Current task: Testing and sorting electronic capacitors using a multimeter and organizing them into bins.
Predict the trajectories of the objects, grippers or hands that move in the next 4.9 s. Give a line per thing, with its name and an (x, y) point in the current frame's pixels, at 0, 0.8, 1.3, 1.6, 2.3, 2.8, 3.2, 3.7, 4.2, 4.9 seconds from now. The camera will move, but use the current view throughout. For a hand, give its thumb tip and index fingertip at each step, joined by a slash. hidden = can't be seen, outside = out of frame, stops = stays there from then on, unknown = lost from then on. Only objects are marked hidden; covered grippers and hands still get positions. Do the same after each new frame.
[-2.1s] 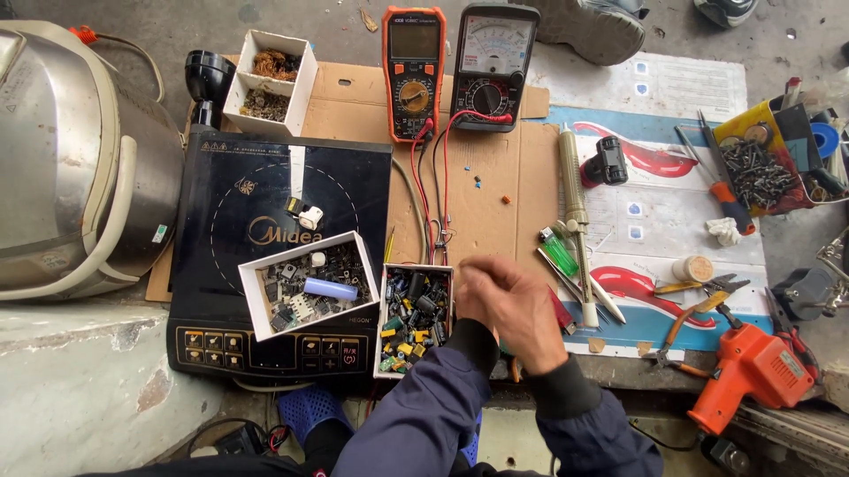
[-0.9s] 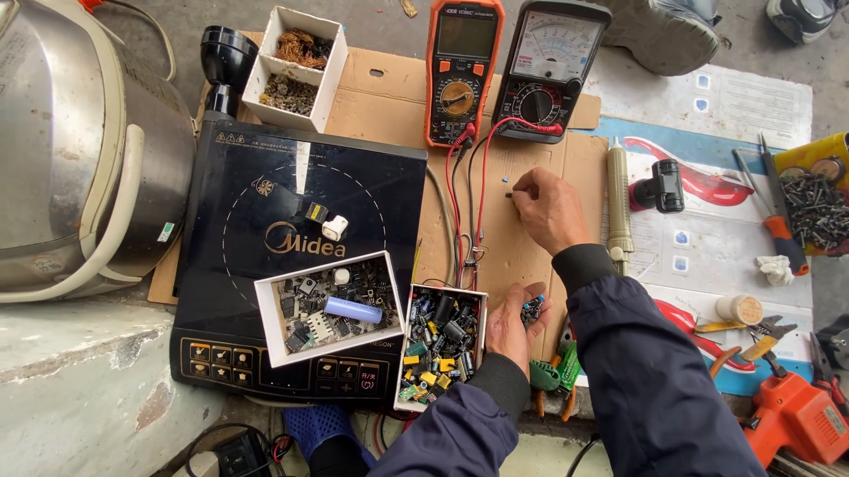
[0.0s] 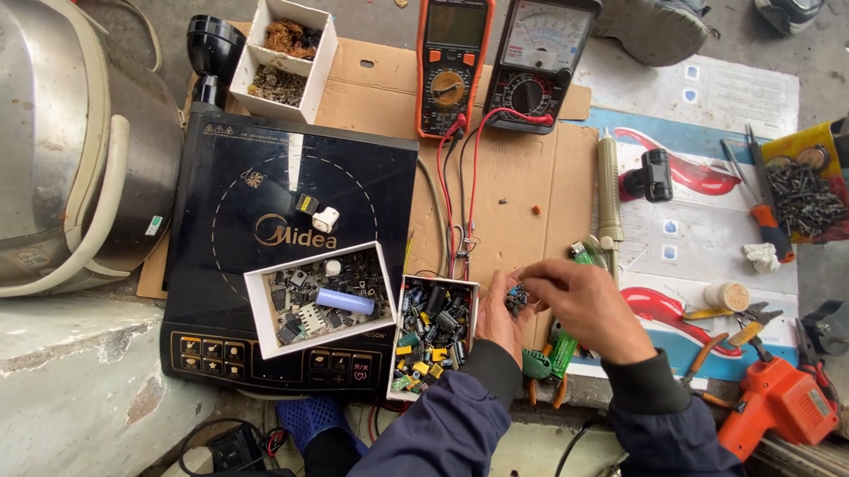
handful of small blue and dark capacitors: (516, 299) (514, 299) (513, 301) (511, 348) (314, 433) (313, 437) (311, 437) (303, 430) stops
small red-brown capacitor: (536, 209) (536, 209) (529, 210) (494, 254) hidden hidden hidden hidden hidden hidden
small black component with wire leads: (471, 242) (471, 242) (471, 242) (471, 242) (471, 242) (456, 270) (455, 270) (482, 260) hidden hidden
small grey component: (472, 228) (472, 228) (472, 228) (472, 228) (472, 228) (472, 228) (472, 228) (472, 228) (472, 228) (449, 239)
left hand: (499, 264)/(495, 275) (498, 276)/(510, 268) (502, 259)/(494, 274) (489, 321)/(517, 323) (281, 417)/(316, 392) (278, 424)/(313, 398) (277, 424)/(311, 400) (271, 417)/(306, 393) stops
right hand: (531, 285)/(521, 281) (511, 247)/(515, 251) (524, 215)/(526, 206) (510, 248)/(496, 240) (463, 265)/(461, 251) (456, 262)/(452, 256) (457, 261)/(449, 246) (482, 249)/(488, 248) (443, 324)/(435, 314) (455, 234)/(453, 230)

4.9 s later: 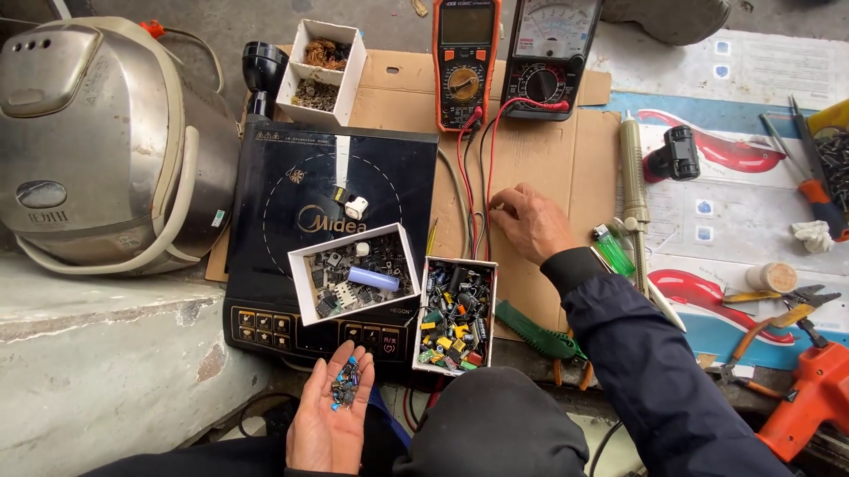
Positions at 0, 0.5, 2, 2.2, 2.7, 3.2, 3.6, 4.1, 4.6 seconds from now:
handful of small blue and dark capacitors: (345, 384) (345, 373) (372, 368) (375, 378) (364, 358) (395, 348) (421, 318) (477, 278) (492, 284)
small grey component: (488, 208) (518, 229) hidden hidden hidden hidden hidden hidden hidden
left hand: (315, 366)/(348, 352) (318, 355)/(349, 341) (348, 349)/(383, 336) (349, 358)/(382, 347) (337, 338)/(367, 327) (371, 327)/(403, 316) (395, 297)/(426, 289) (449, 252)/(481, 239) (472, 243)/(505, 232)
right hand: (496, 214)/(495, 210) (533, 232)/(527, 219) (486, 276)/(475, 259) (522, 230)/(520, 221) (513, 211)/(517, 212) (518, 199)/(525, 197) (571, 211)/(565, 209) outside (607, 313)/(606, 301)

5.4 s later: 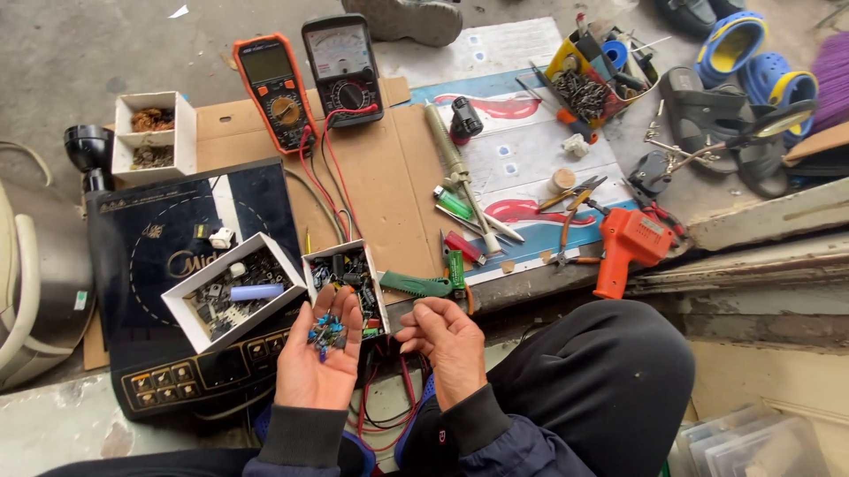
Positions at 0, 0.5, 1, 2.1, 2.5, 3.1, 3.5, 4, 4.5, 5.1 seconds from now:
handful of small blue and dark capacitors: (326, 334) (358, 323) (362, 338) (350, 330) (345, 330) (353, 332) stops
left hand: (306, 307)/(329, 290) (337, 294)/(362, 282) (338, 309)/(366, 292) (317, 294)/(357, 273) (316, 297)/(353, 276) (321, 302)/(359, 282) (319, 301)/(355, 278) (318, 300)/(354, 275) (320, 300)/(362, 276) (315, 298)/(360, 273)
right hand: (423, 312)/(419, 306) (444, 311)/(438, 307) (444, 327)/(437, 321) (372, 377)/(350, 339) (377, 381)/(355, 334) (385, 376)/(366, 320) (386, 378)/(370, 328) (384, 379)/(365, 338) (380, 370)/(355, 319) (376, 374)/(354, 338)

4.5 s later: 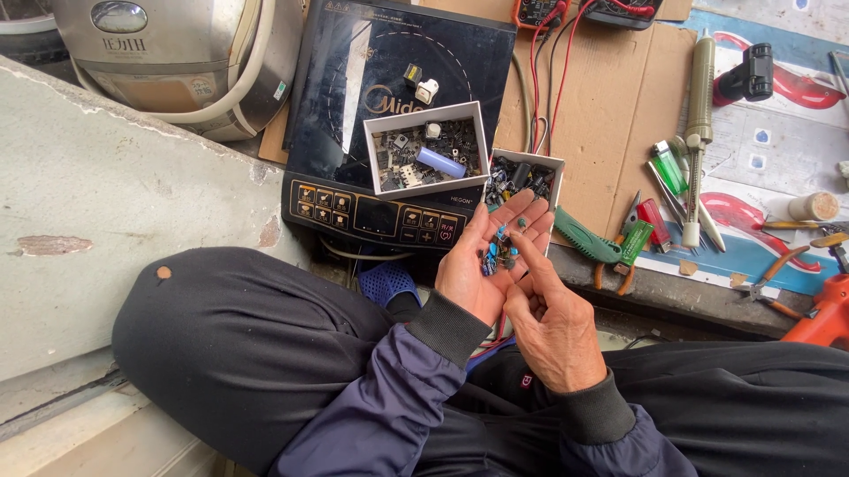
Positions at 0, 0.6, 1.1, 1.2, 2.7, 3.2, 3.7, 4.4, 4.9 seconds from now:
right hand: (516, 297)/(512, 237) (513, 299)/(503, 256) (511, 293)/(501, 247) (513, 291)/(508, 237) (582, 273)/(572, 245) (581, 274)/(568, 245) (583, 274)/(571, 242) (589, 273)/(586, 256) (616, 246)/(608, 242)

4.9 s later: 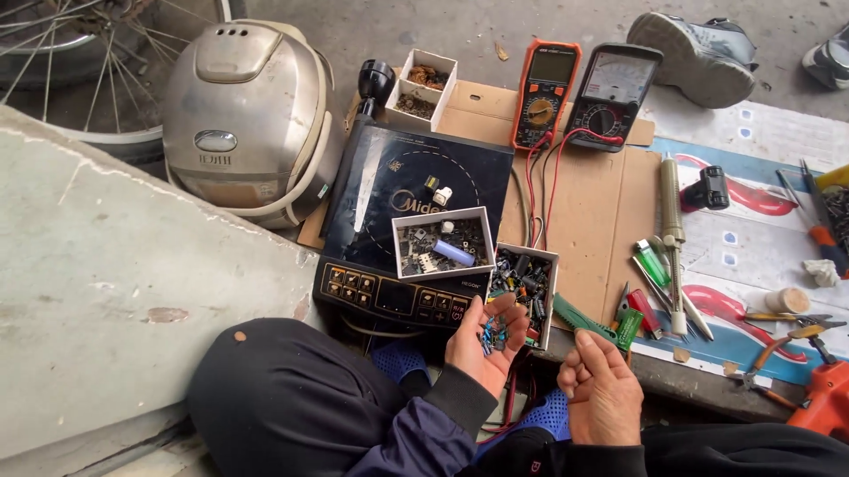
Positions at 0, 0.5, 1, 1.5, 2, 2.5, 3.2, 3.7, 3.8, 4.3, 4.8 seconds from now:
handful of small blue and dark capacitors: (492, 337) (493, 319) (480, 322) (483, 301) (522, 344) (553, 361) (522, 321) (507, 325) (511, 326) (535, 332) (547, 315)
left hand: (476, 299)/(509, 299) (471, 277)/(499, 293) (461, 284)/(490, 303) (466, 267)/(501, 277) (504, 310)/(536, 305) (533, 320)/(561, 306) (513, 291)/(533, 286) (496, 290)/(508, 304) (509, 298)/(520, 305) (535, 299)/(547, 290) (528, 274)/(558, 269)
right hand: (589, 339)/(582, 334) (514, 272)/(510, 260) (442, 223)/(426, 226) (490, 167)/(483, 152) (810, 296)/(798, 287) (616, 294)/(616, 290) (764, 380)/(730, 383) (832, 378)/(815, 347) (750, 375)/(734, 349) (806, 434)/(774, 413) (640, 312)/(604, 295)

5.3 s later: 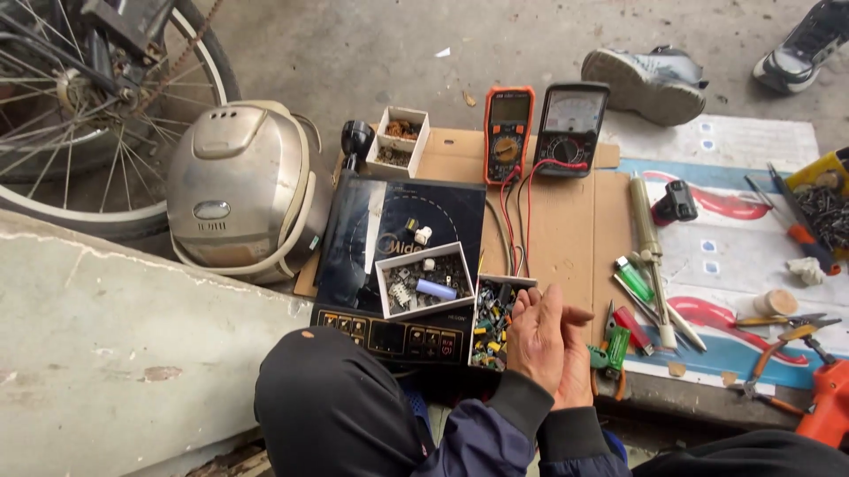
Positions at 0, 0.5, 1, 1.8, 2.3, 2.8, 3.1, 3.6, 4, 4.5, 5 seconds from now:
handful of small blue and dark capacitors: hidden hidden hidden hidden hidden (576, 365) (568, 359) (563, 359) (559, 367) (559, 364) (557, 344)
white plastic part and yellow-black component: (419, 232) (419, 232) (419, 232) (402, 211) (416, 239) (417, 254) (413, 262) (384, 249) (388, 260) (388, 260) hidden
white box of parts with a purple battery: (424, 281) (424, 281) (424, 281) (424, 281) (424, 281) (433, 247) (430, 245) (393, 223) (392, 241) stops
left hand: (554, 290)/(587, 316) (570, 302)/(584, 275) (405, 198)/(413, 178) (409, 223)/(403, 207) (422, 257)/(415, 234) (420, 269)/(420, 219) (425, 280)/(425, 227) (407, 250)/(377, 213) (481, 286)/(488, 272) (480, 292)/(478, 285) (500, 190)/(502, 175)
right hand: (570, 300)/(565, 299) (566, 309)/(553, 304) (589, 304)/(585, 336) (592, 316)/(589, 350) (592, 322)/(588, 354) (584, 318)/(580, 348) (577, 315)/(572, 345) (573, 317)/(565, 346) (569, 326)/(560, 349) (572, 328)/(558, 340) (582, 328)/(563, 317)

